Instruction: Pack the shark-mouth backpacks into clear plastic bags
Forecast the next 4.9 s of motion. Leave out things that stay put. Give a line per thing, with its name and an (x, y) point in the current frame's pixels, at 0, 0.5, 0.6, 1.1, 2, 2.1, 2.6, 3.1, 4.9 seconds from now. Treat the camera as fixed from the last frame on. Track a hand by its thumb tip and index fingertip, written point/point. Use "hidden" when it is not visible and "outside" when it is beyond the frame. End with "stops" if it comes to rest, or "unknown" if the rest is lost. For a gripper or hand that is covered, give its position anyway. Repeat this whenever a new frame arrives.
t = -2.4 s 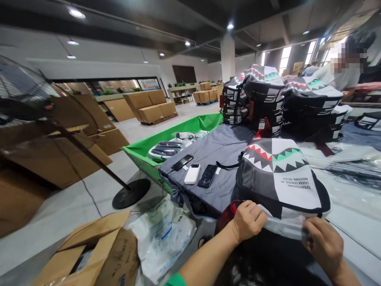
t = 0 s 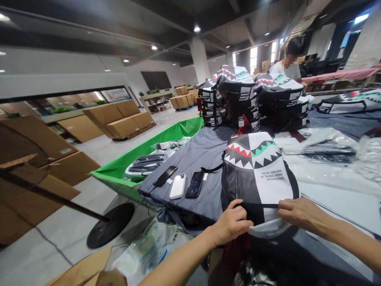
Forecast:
white foam wrapping sheet: (269, 227) (269, 232) (270, 233) (285, 227) (281, 230) (285, 229) (295, 215) (272, 224) (304, 226)
left hand: (253, 226)/(252, 223) (252, 235)/(255, 237) (251, 235)/(254, 237) (273, 229)/(268, 228) (281, 241)/(274, 247) (285, 243)/(277, 247) (292, 239)/(285, 237) (259, 228)/(262, 213) (292, 243)/(283, 244)
right hand: (283, 207)/(286, 217) (296, 228)/(288, 231) (298, 230)/(288, 231) (306, 239)/(293, 237) (288, 221)/(290, 224) (292, 216)/(291, 222) (293, 229)/(288, 221) (290, 224)/(286, 225) outside

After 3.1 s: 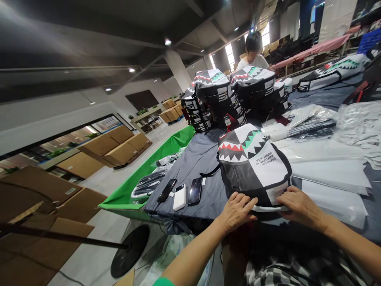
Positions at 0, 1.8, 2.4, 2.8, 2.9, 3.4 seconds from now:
white foam wrapping sheet: (268, 208) (291, 203) (290, 205) (291, 202) stops
left hand: (257, 214)/(258, 200) (287, 221)/(279, 223) (301, 228)/(280, 224) (291, 216)/(293, 214) (290, 216)/(293, 214) (288, 216)/(286, 202)
right hand: (283, 204)/(279, 206) outside (294, 216)/(293, 223) (285, 212)/(285, 213) (282, 211)/(283, 210) (295, 216)/(305, 229)

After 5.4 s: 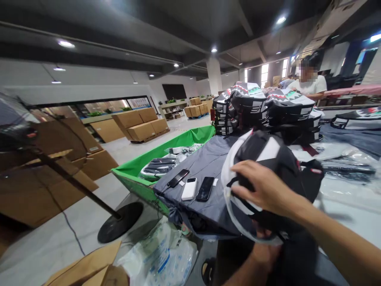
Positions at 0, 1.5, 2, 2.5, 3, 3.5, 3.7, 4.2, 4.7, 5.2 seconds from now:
shark-mouth backpack: (271, 181) (265, 182) (265, 185) (264, 186) (262, 185) (261, 183) (262, 184) (258, 185) (256, 185) (260, 184)
white foam wrapping sheet: (233, 216) (238, 235) stops
translucent white wrapping sleeve: hidden outside (304, 276) (289, 260) (277, 247) (280, 251) (282, 256) (270, 247) (266, 245) (270, 239)
left hand: (276, 218)/(287, 228) outside (281, 243)/(274, 234) (277, 254)/(281, 253) (285, 265)/(281, 275) (265, 243)/(261, 237) (263, 242)/(257, 235) (266, 232)/(263, 235) (267, 240)/(267, 240) (266, 241)/(260, 240)

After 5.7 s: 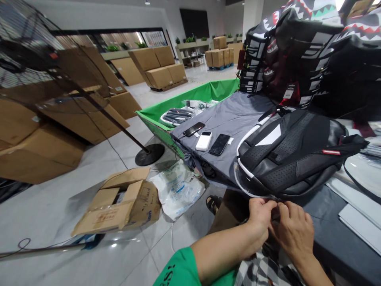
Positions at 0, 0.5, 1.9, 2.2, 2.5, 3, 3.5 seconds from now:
shark-mouth backpack: (293, 154) (293, 154) (275, 157) (275, 156) (291, 159) stops
translucent white wrapping sleeve: (276, 212) (278, 213) (292, 225) (292, 227) (296, 229) (287, 220) (286, 225)
left hand: (282, 201)/(277, 207) (280, 211)/(278, 206) (288, 209)/(276, 198) (288, 209)/(278, 201) (294, 211)/(284, 205) (292, 211)/(288, 202) (283, 206)/(278, 198)
right hand: (276, 211)/(278, 206) (282, 204)/(283, 209) outside unknown

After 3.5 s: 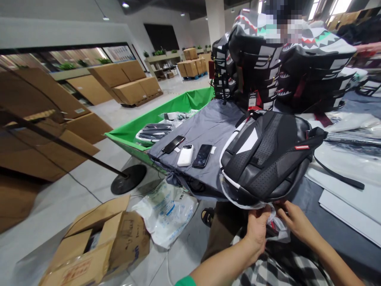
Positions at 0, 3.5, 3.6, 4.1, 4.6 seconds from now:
shark-mouth backpack: (268, 157) (276, 163) (278, 161) (273, 156) (281, 158)
left hand: (271, 207)/(265, 199) (261, 123)/(259, 120) (261, 124)/(261, 118) (327, 132)/(323, 139) (289, 137)/(299, 119)

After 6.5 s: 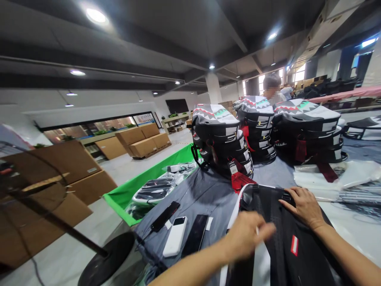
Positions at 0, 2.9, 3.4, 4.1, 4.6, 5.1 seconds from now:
shark-mouth backpack: (280, 240) hidden hidden (294, 278) (286, 264) (288, 254)

